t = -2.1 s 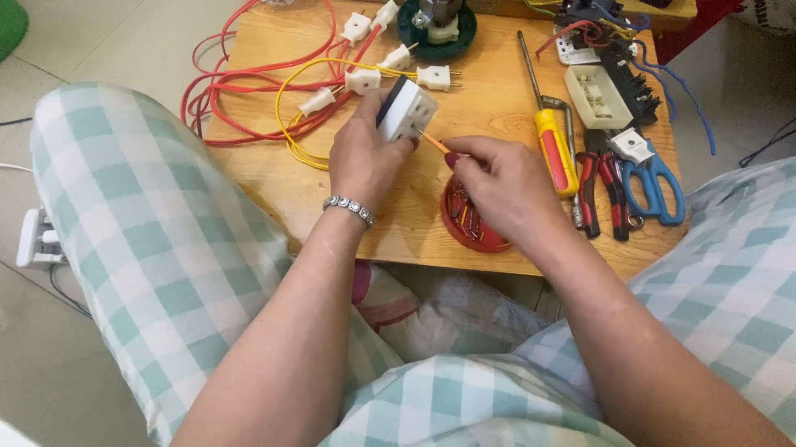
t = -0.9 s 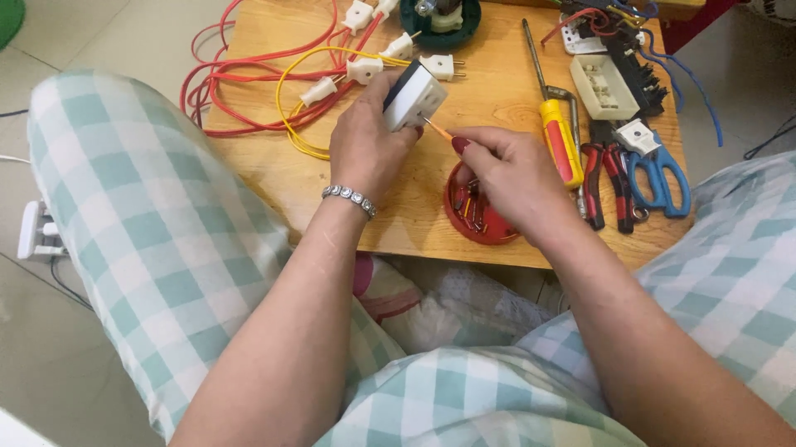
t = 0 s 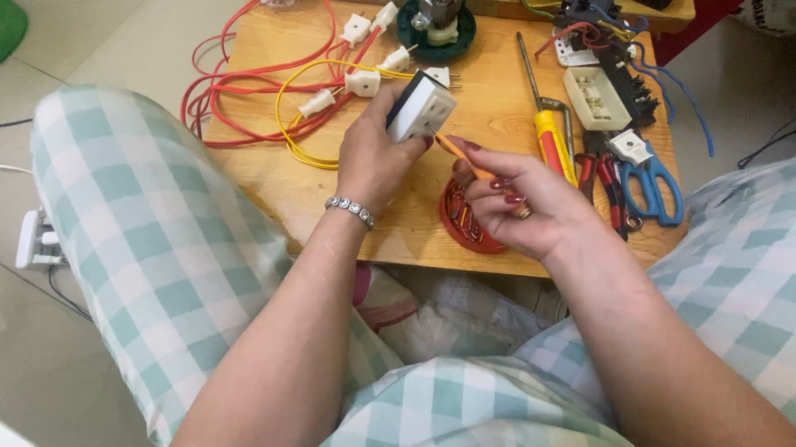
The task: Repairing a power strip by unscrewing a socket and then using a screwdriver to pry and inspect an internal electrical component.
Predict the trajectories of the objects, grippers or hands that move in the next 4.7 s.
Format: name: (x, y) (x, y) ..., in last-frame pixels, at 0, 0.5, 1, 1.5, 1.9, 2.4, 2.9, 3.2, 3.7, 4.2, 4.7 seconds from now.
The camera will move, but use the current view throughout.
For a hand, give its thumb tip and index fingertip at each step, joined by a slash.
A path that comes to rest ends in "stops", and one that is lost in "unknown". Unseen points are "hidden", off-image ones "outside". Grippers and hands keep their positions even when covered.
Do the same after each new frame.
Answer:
white three-outlet power strip: (419, 108) (419, 118) (425, 121) (424, 130) (423, 131) (420, 131) (423, 134) (423, 127) stops
small orange screwdriver: (473, 168) (464, 164) (461, 162) (465, 177) (468, 175) (466, 178) (456, 177) (463, 178) (463, 178) stops
left hand: (424, 144)/(412, 94) (426, 146)/(408, 102) (427, 150)/(418, 104) (430, 158)/(417, 112) (429, 156)/(418, 116) (427, 159)/(412, 118) (424, 161)/(416, 123) (425, 156)/(413, 117) (427, 159)/(417, 121) (424, 155)/(413, 118) (420, 157)/(412, 120)
right hand: (477, 156)/(453, 137) (467, 184)/(450, 144) (476, 174)/(459, 167) (465, 200)/(460, 166) (472, 177)/(473, 179) (475, 182)/(464, 187) (462, 195)/(451, 174) (464, 175)/(453, 167) (470, 174)/(462, 184) (470, 187)/(449, 162) (454, 192)/(452, 176)

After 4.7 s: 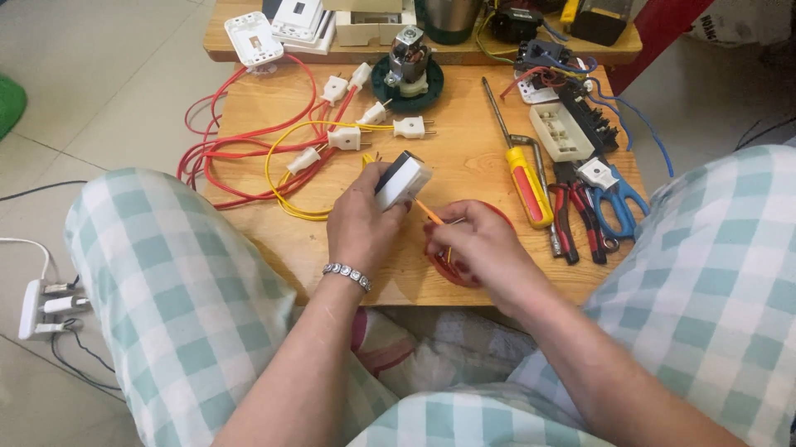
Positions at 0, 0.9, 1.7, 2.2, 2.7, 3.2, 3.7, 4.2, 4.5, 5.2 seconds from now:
small orange screwdriver: (439, 222) (440, 216) (446, 226) (442, 222) (443, 222) (443, 220) (445, 223) (445, 223) (443, 218) (459, 191)
left hand: (404, 207)/(394, 174) (409, 204)/(393, 169) (409, 204)/(395, 171) (413, 210)/(403, 175) (415, 208)/(405, 177) (415, 207)/(403, 176) (412, 209)/(404, 178) (413, 209)/(404, 175) (413, 204)/(403, 171) (404, 157)/(384, 158)
right hand: (437, 239)/(434, 222) (446, 231)/(438, 217) (446, 240)/(429, 209) (448, 236)/(440, 215) (444, 234)/(433, 217) (445, 227)/(438, 215) (447, 221)/(429, 217) (447, 221)/(440, 225) (448, 215)/(450, 219) (440, 195)/(439, 189)

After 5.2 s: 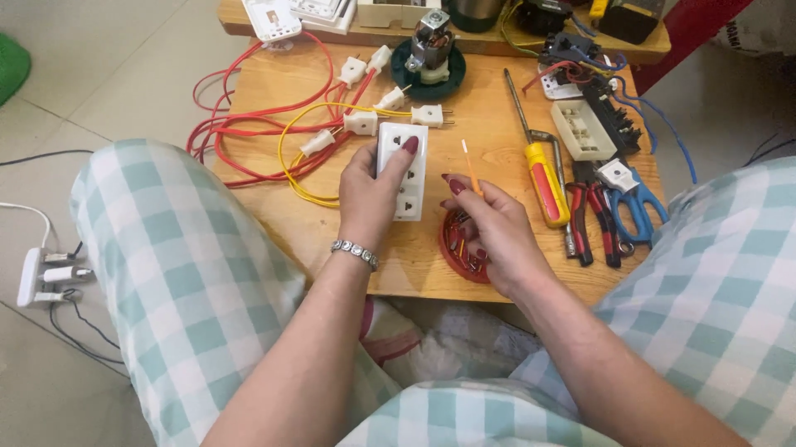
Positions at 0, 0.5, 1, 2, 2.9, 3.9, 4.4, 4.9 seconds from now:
white three-outlet power strip: (402, 171) (420, 159) (427, 156) (321, 153) (307, 190) (295, 203) stops
small orange screwdriver: (475, 184) (456, 197) (464, 225) (463, 183) (517, 174) (514, 189) stops
black socket base with metal contacts: (612, 118) (612, 118) (612, 118) (612, 118) (612, 118) (621, 122) (629, 120) (619, 127)
left hand: (418, 146)/(397, 147) (384, 135)/(403, 138) (398, 134)/(414, 139) (332, 148)/(285, 146) (340, 183)/(354, 145) (386, 192)/(407, 160) stops
right hand: (453, 188)/(451, 182) (437, 192)/(437, 197) (457, 174)/(446, 183) (456, 187)/(453, 185) (530, 193)/(521, 159) (642, 159)/(655, 138) (647, 154)/(655, 138) (620, 149)/(639, 152)

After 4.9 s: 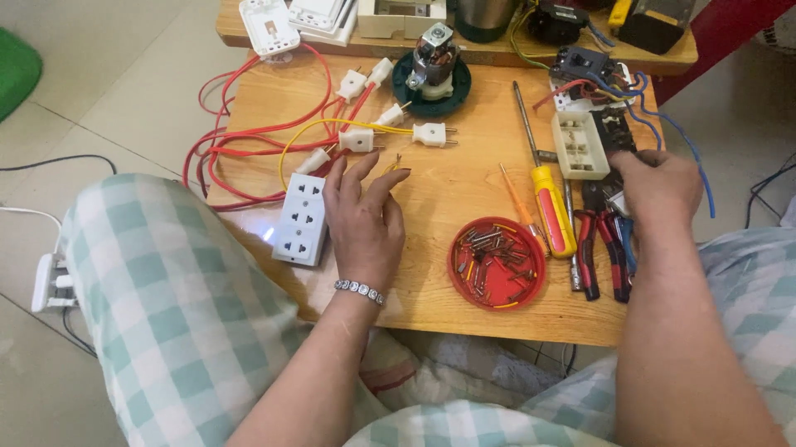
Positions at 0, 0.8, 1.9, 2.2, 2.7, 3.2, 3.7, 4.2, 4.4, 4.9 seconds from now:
black socket base with metal contacts: (616, 137) (516, 156) (410, 165) (407, 164) (408, 166) (413, 162) (472, 135) (465, 148) (468, 147) (463, 152)
yellow cable with white plug: (285, 149) (285, 149) (285, 149) (285, 149) (285, 149) (285, 149) (278, 151) (284, 152) (296, 154) (302, 155)
left hand: (384, 202)/(404, 173) (381, 189)/(386, 160) (372, 154)/(405, 157) (397, 168)/(403, 163) (398, 169)/(402, 166) (391, 164)/(401, 165) (375, 186)/(370, 168) (395, 194)/(385, 193) (410, 181)/(408, 165) (417, 179)/(415, 170)
right hand: (617, 158)/(635, 160) (539, 159)/(542, 148) (432, 200)/(447, 156) (430, 201)/(446, 155) (426, 198)/(442, 154) (439, 170)/(455, 154) (526, 131)/(488, 155) (513, 137)/(476, 160) stops

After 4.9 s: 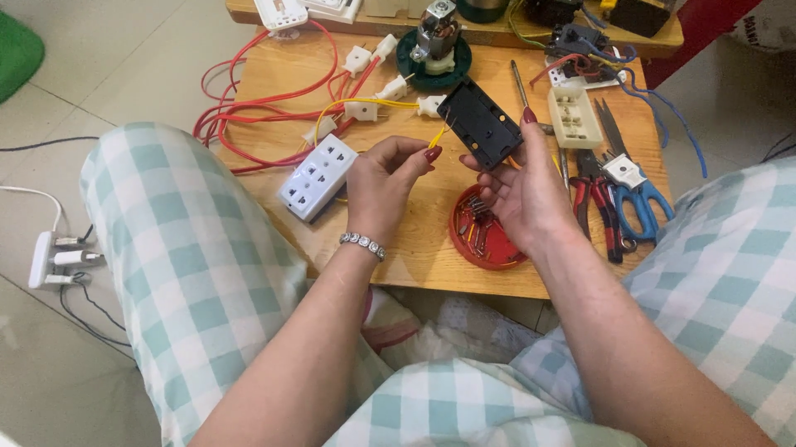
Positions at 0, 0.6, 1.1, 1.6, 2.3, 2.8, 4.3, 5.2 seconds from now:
black socket base with metal contacts: (480, 123) (477, 121) (460, 130) (447, 151) (443, 146) (463, 135) (430, 143) (425, 131)
yellow cable with white plug: (321, 117) (329, 119) (326, 122) (328, 123) (332, 121) (336, 128) stops
left hand: (431, 154)/(430, 145) (430, 153)/(430, 150) (424, 153)/(429, 141) (428, 156)/(436, 137) (425, 157)/(431, 146) (440, 164)/(444, 156) (426, 158)/(427, 151) (419, 159)/(417, 144)
right hand: (530, 113)/(491, 139) (531, 110)/(490, 141) (519, 112)/(476, 148) (491, 123)/(457, 162) (489, 123)/(453, 159) (503, 122)/(478, 141) (469, 130)/(447, 148) (436, 155)/(446, 131)

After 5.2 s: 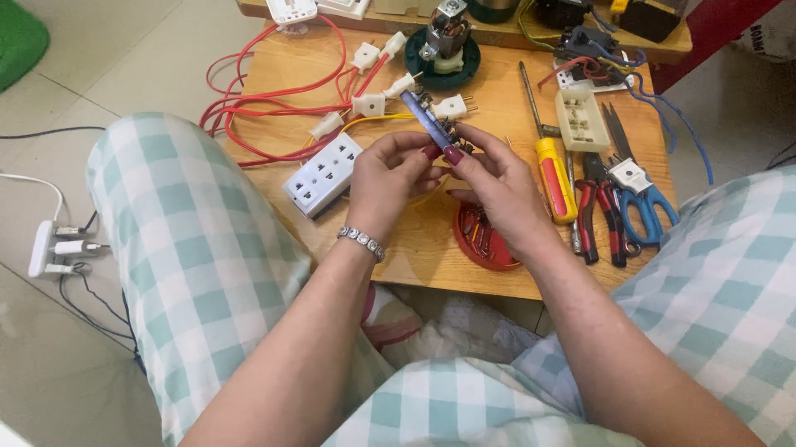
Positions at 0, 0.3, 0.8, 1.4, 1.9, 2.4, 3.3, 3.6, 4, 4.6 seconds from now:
small orange screwdriver: (511, 148) (511, 148) (511, 148) (511, 148) (511, 148) (511, 148) (511, 148) (511, 148) (519, 170) (494, 197)
black socket base with metal contacts: (435, 127) (437, 127) (451, 178) (420, 151) (431, 134) (430, 130) (414, 132) (407, 131) (415, 140) (409, 126)
left hand: (428, 155)/(427, 140) (421, 138)/(426, 137) (428, 153)/(427, 154) (425, 153)/(419, 160) (436, 151)/(429, 156) (435, 147)/(425, 155) (407, 145)/(404, 144) (405, 143)/(400, 137) (408, 153)/(405, 146) (399, 147)/(399, 133)
right hand: (447, 151)/(456, 127) (439, 169)/(463, 125) (455, 163)/(460, 134) (448, 168)/(448, 136) (454, 167)/(459, 169) (464, 165)/(457, 147) (476, 153)/(463, 149) (538, 175)/(536, 171) (533, 185)/(536, 188) (485, 181)/(477, 168)

